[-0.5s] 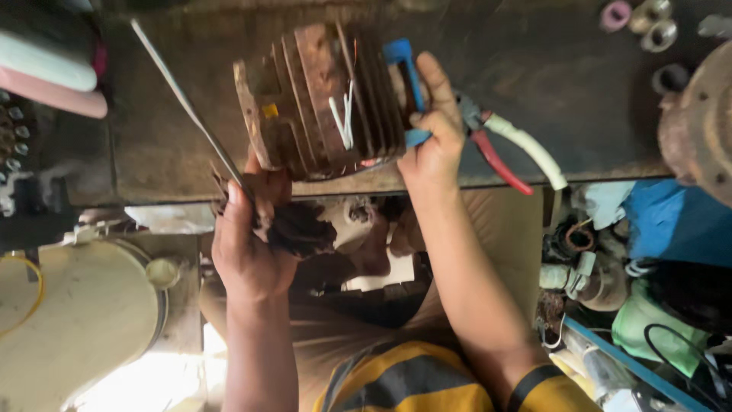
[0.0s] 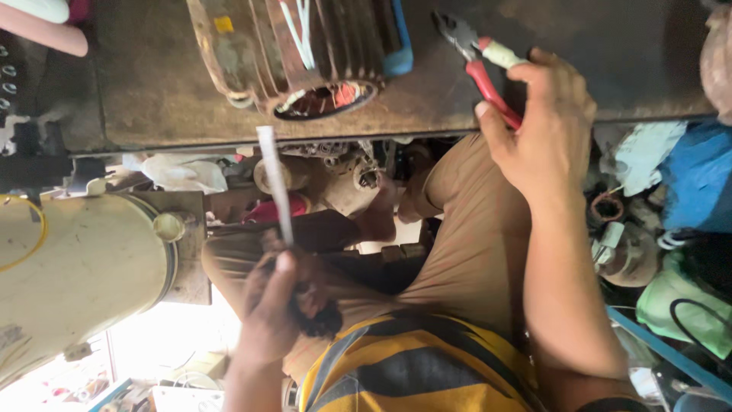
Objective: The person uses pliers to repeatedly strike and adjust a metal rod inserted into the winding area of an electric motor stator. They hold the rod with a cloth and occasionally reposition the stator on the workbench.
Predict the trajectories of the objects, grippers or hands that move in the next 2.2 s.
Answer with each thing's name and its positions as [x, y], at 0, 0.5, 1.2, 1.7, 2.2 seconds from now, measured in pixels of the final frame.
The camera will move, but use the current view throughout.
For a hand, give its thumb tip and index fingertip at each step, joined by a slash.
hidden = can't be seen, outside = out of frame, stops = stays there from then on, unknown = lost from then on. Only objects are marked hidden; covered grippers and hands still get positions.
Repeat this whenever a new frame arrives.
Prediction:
thin metal rod: [277, 185] [324, 129] [313, 136] [288, 135] hidden
dark brown cloth: [309, 300] [342, 230] [346, 231] [315, 235] [319, 230]
pliers with red and white handles: [489, 64] [553, 120] [382, 169] [384, 144] [403, 147]
left hand: [284, 256]/[303, 271] [309, 177]/[339, 191] [309, 174]/[326, 192] [276, 173]/[293, 191] [290, 160]/[307, 176]
right hand: [487, 102]/[518, 73] [550, 147]/[546, 132] [371, 190]/[390, 175] [367, 196]/[386, 138] [372, 187]/[410, 198]

